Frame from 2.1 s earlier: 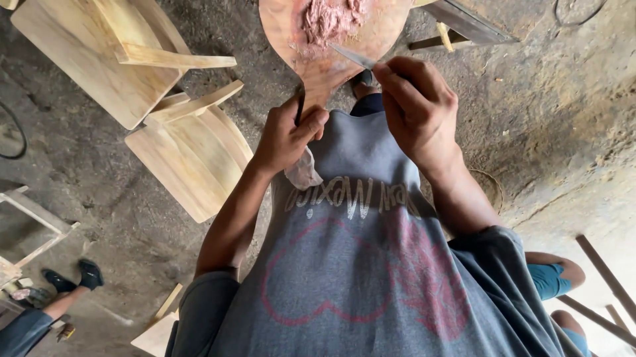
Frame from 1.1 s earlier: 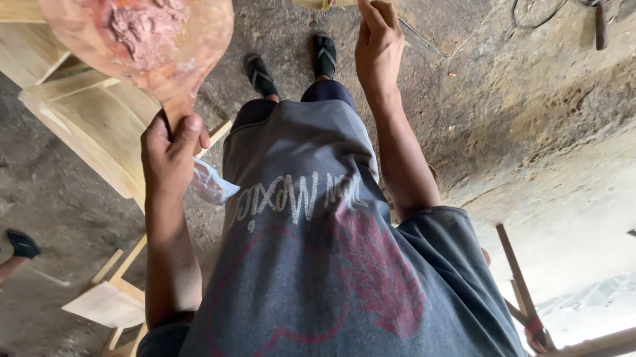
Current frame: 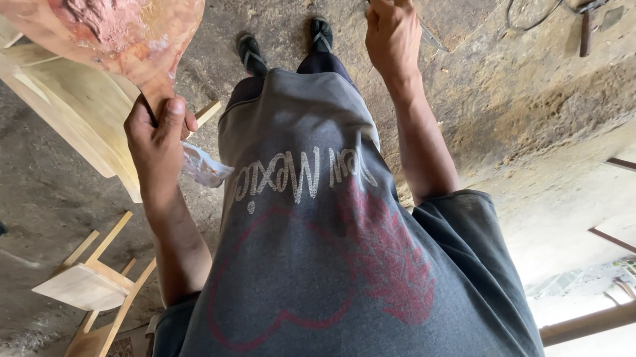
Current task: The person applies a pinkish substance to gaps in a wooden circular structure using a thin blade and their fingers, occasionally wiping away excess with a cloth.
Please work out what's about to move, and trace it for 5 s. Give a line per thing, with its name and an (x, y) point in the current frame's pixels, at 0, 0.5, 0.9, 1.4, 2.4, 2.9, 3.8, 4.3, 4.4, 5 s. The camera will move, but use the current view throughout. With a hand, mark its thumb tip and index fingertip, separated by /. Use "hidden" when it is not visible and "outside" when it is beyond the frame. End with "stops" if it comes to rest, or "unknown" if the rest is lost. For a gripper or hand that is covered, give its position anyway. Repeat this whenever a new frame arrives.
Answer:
wooden paddle with pink putty: (111, 28) (119, 32) (119, 34) (119, 37) (125, 21) outside outside outside outside outside
thin metal blade: hidden hidden hidden hidden hidden outside (264, 30) (252, 15) (250, 49) outside
small white cloth: (204, 167) (207, 167) (202, 169) (202, 166) (204, 167) (195, 161) (202, 167) (195, 154) (197, 157) (151, 107)
left hand: (177, 94)/(181, 108) (180, 94)/(184, 110) (174, 94)/(177, 110) (174, 91)/(179, 110) (182, 96)/(185, 106) (196, 92)/(196, 98) (216, 89)/(222, 91) (222, 81)/(222, 81) (221, 77)/(220, 74) (152, 24)/(157, 9)
right hand: (377, 6)/(377, 14) (385, 7)/(378, 6) (393, 10)/(383, 0) (378, 25)/(370, 12) (398, 4)/outside (397, 15)/(393, 5) (299, 69)/(288, 52) (281, 49)/(267, 33) (280, 57)/(266, 39) outside

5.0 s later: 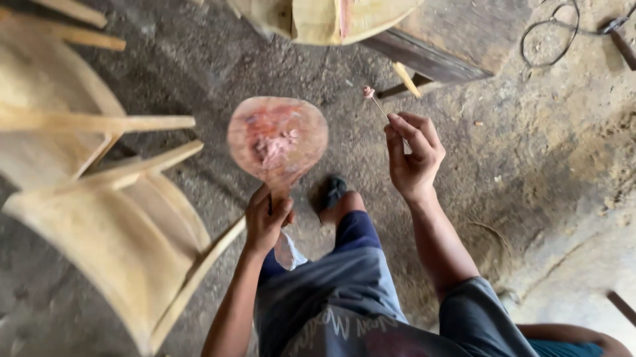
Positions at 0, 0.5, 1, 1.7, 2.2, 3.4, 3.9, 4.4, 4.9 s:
wooden paddle with pink putty: (278, 142) (192, 71) (192, 66) (202, 75) (203, 70) (224, 75) (226, 74) (226, 76) (294, 103)
thin metal blade: (383, 110) (373, 73) (353, 24) (343, 30) (335, 12) (345, 19) (321, 16) (304, 21) (349, 42)
small white cloth: (289, 252) (241, 185) (235, 181) (231, 184) (234, 180) (234, 186) (234, 183) (237, 188) (254, 199)
left hand: (289, 198)/(289, 188) (230, 141)/(233, 139) (224, 136)/(228, 135) (225, 136)/(230, 137) (227, 135)/(232, 132) (236, 140)/(239, 140) (238, 140)/(242, 140) (240, 145)/(242, 144) (279, 156)/(272, 160)
right hand: (393, 125)/(394, 115) (377, 88)/(380, 76) (359, 48)/(363, 31) (348, 57)/(350, 40) (343, 46)/(341, 23) (344, 46)/(344, 27) (322, 41)/(320, 21) (311, 54)/(309, 37) (348, 66)/(352, 55)

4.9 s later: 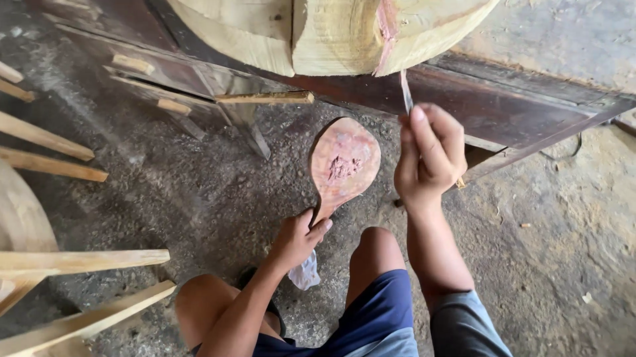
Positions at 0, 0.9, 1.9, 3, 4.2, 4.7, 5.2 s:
wooden paddle with pink putty: (344, 165) (387, 160) (301, 84) (266, 141) (282, 185) (283, 190) (287, 189)
thin metal blade: (407, 97) (513, 108) (517, 3) outside hidden hidden hidden
small white cloth: (304, 272) (359, 239) (350, 239) (347, 237) (371, 246) (370, 254) (373, 259)
left hand: (330, 222)/(322, 226) (378, 195)/(375, 201) (323, 142)/(331, 162) (286, 159)/(304, 175) (293, 186)/(320, 199) (292, 193)/(321, 203) (297, 194)/(325, 205)
right hand: (408, 123)/(413, 111) (536, 120)/(541, 106) (566, 1)/outside outside outside outside unknown

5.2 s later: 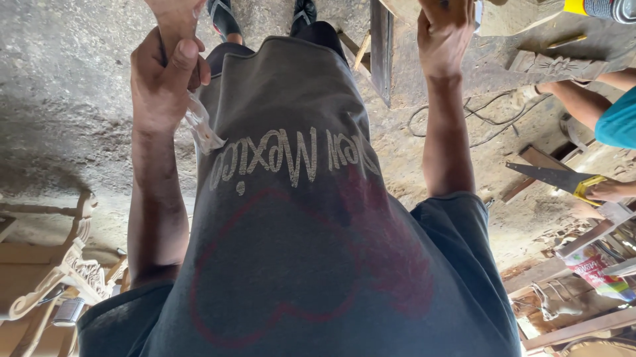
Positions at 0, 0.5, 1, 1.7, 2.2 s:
wooden paddle with pink putty: (176, 14) (163, 3) outside (144, 9) outside
small white cloth: (202, 126) (203, 126) (205, 123) (189, 137) (194, 128)
left hand: (186, 45)/(196, 51) (179, 44)/(188, 50) (171, 44)/(183, 49) (168, 53)/(178, 62) (195, 42)/(193, 62)

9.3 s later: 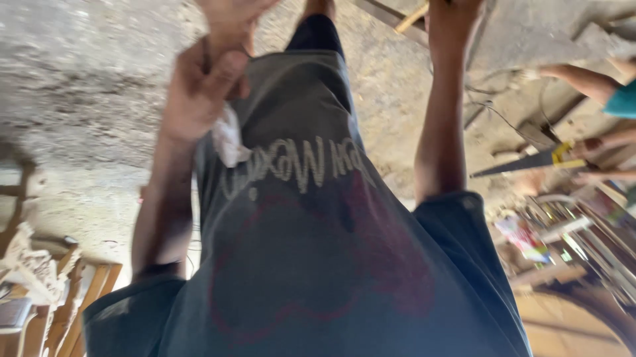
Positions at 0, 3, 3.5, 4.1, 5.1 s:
wooden paddle with pink putty: (231, 14) (163, 5) (162, 5) outside outside
small white cloth: (229, 138) (204, 126) (203, 123) (206, 122) (216, 142)
left hand: (239, 58)/(242, 64) (177, 40)/(186, 45) (177, 38)/(186, 43) (192, 33)/(196, 45) (240, 60)/(234, 68)

